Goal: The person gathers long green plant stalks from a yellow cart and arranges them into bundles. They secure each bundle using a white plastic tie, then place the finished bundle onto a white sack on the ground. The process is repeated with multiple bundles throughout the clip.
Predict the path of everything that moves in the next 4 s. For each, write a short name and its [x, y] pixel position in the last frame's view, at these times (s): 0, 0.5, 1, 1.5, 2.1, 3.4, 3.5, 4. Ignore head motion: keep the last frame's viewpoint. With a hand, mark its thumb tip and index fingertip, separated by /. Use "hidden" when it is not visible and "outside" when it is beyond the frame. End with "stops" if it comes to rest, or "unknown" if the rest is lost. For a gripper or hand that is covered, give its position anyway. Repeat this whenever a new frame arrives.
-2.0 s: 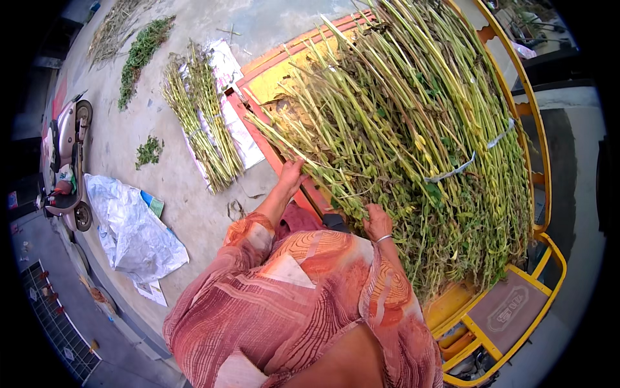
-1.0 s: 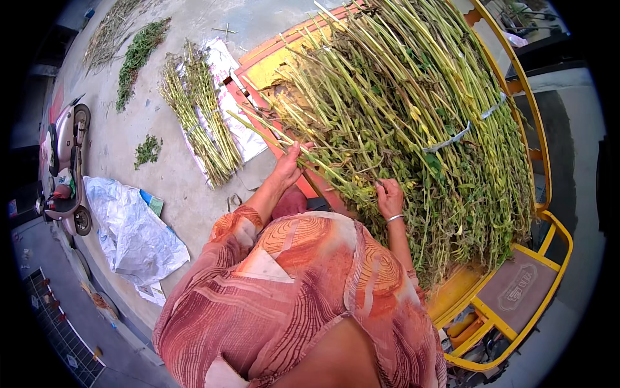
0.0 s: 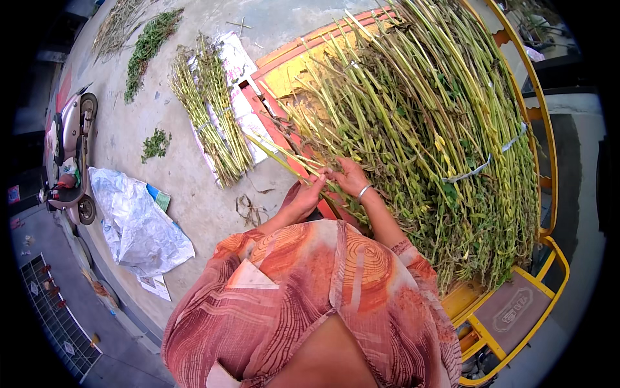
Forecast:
bunch of green plant stalks: [334, 188] [337, 187] [340, 197] [341, 195] [362, 197] [546, 328] [546, 329] hidden
left hand: [324, 175]/[332, 173] [336, 177]/[342, 169] [345, 187]/[347, 180] [337, 176]/[336, 181] [354, 167]/[357, 153] unknown
right hand: [329, 173]/[331, 159] [338, 175]/[340, 162] [318, 167]/[319, 154] [356, 161]/[357, 153] [389, 221]/[387, 216] [408, 223]/[425, 229] [405, 221]/[421, 226] [411, 244]/[430, 233]

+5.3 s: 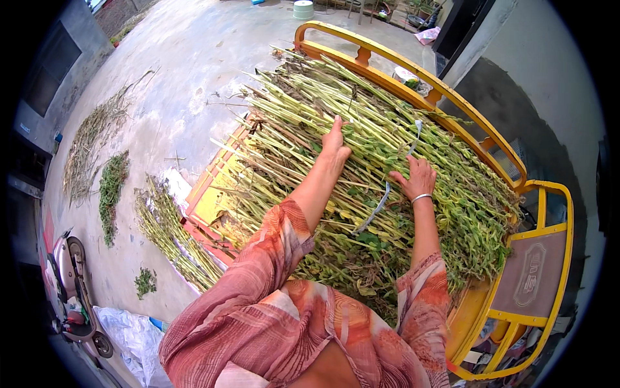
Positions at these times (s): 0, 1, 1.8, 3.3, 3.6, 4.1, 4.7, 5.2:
bunch of green plant stalks: [380, 150] [396, 152] hidden hidden hidden hidden hidden hidden
left hand: [336, 114]/[348, 121] [255, 205]/[259, 202] [256, 273]/[264, 273] [274, 233]/[276, 236] [265, 235]/[272, 241] [266, 240]/[272, 245] [258, 226]/[266, 230] [262, 232]/[271, 228]
right hand: [393, 173]/[410, 158] [407, 166]/[425, 147] [312, 282]/[307, 276] [317, 260]/[322, 250] [308, 281]/[308, 272] [314, 228]/[321, 214] [310, 231]/[322, 222] [295, 255]/[306, 257]

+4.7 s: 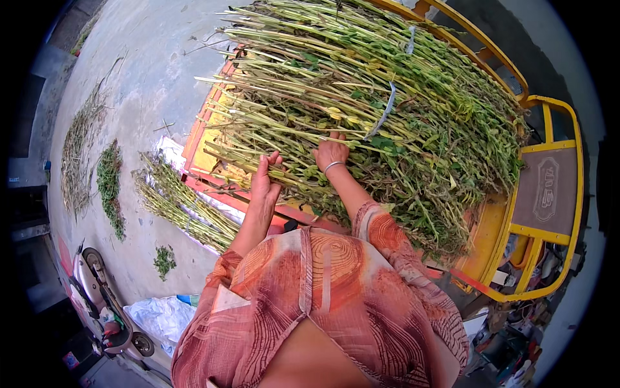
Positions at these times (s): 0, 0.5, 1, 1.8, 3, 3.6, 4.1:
bunch of green plant stalks: [310, 184] [313, 187] [303, 198] [305, 198] [328, 182] [403, 178] [520, 154]
left hand: [261, 155]/[270, 158] [266, 157]/[275, 153] [269, 184]/[267, 184] [278, 187]/[272, 180] [275, 148]/[276, 151] [385, 100]/[379, 109] unknown
right hand: [317, 151]/[327, 140] [306, 176]/[318, 176] [305, 186]/[307, 179] [305, 175]/[306, 174] [468, 324]/[464, 326] [368, 238]/[365, 214] [375, 197]/[402, 166]

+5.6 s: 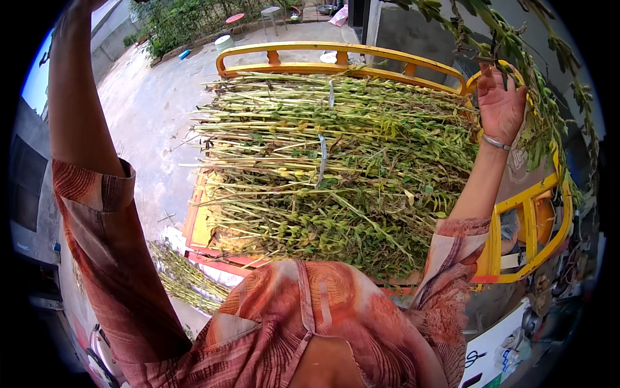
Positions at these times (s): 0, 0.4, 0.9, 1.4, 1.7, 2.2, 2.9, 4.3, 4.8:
bunch of green plant stalks: [484, 29] [356, 108] [331, 119] [330, 115] [334, 113] [334, 113] hidden hidden hidden
left hand: [102, 2]/outside [245, 93]/[250, 93] [260, 102]/[266, 104] [266, 98]/[274, 105] [269, 127]/[269, 129] [261, 266]/[262, 268] [267, 254]/[271, 253] [268, 220]/[272, 216] [273, 221]/[276, 217]
right hand: [524, 89]/[503, 61] [462, 135]/[457, 136] [432, 132]/[456, 123] [346, 129]/[353, 101] [345, 128]/[353, 102] [328, 176]/[331, 168] [314, 231]/[316, 208] [328, 195]/[326, 189] [295, 214]/[294, 206]

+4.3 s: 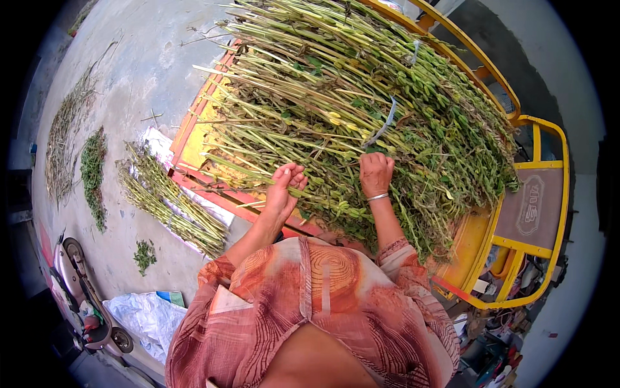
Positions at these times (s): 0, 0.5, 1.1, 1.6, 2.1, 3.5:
bunch of green plant stalks: [320, 199] [320, 201] [327, 200] [326, 200] [330, 204] [314, 187]
left hand: [286, 168]/[292, 165] [298, 177]/[302, 171] [307, 174]/[312, 167] [299, 184]/[309, 182] [293, 183]/[299, 185] [250, 155]/[260, 161]
right hand: [363, 160]/[364, 154] [327, 175]/[328, 166] [344, 157]/[345, 154] [321, 190]/[323, 181] [339, 159]/[338, 158] [367, 190]/[363, 175]

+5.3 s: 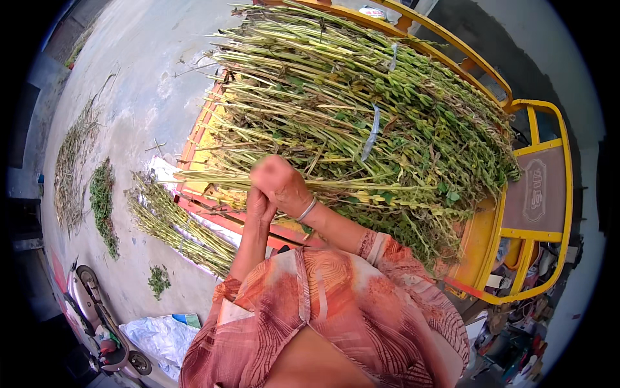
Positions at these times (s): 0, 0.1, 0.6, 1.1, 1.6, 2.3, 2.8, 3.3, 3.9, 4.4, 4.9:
bunch of green plant stalks: [325, 191] [329, 189] [322, 190] [323, 188] [308, 186] [313, 189] [323, 196] [324, 197] [324, 198] [319, 201] [304, 198]
left hand: [257, 175]/[268, 166] [250, 174]/[262, 164] [258, 173]/[267, 174] [263, 177]/[270, 172] [269, 172]/[274, 169] [266, 175]/[273, 173] [260, 179]/[267, 190] [259, 178]/[265, 191] [258, 181]/[265, 191] [267, 186]/[271, 180] [271, 179]/[277, 166]
right hand: [264, 179]/[261, 174] [279, 176]/[279, 172] [344, 152]/[344, 151] [293, 180]/[298, 179] [337, 175]/[335, 172] [337, 188]/[344, 186] [359, 142]/[364, 134] [363, 140]/[363, 135] [347, 153]/[346, 153] [273, 181]/[276, 180] [233, 194]/[234, 185]

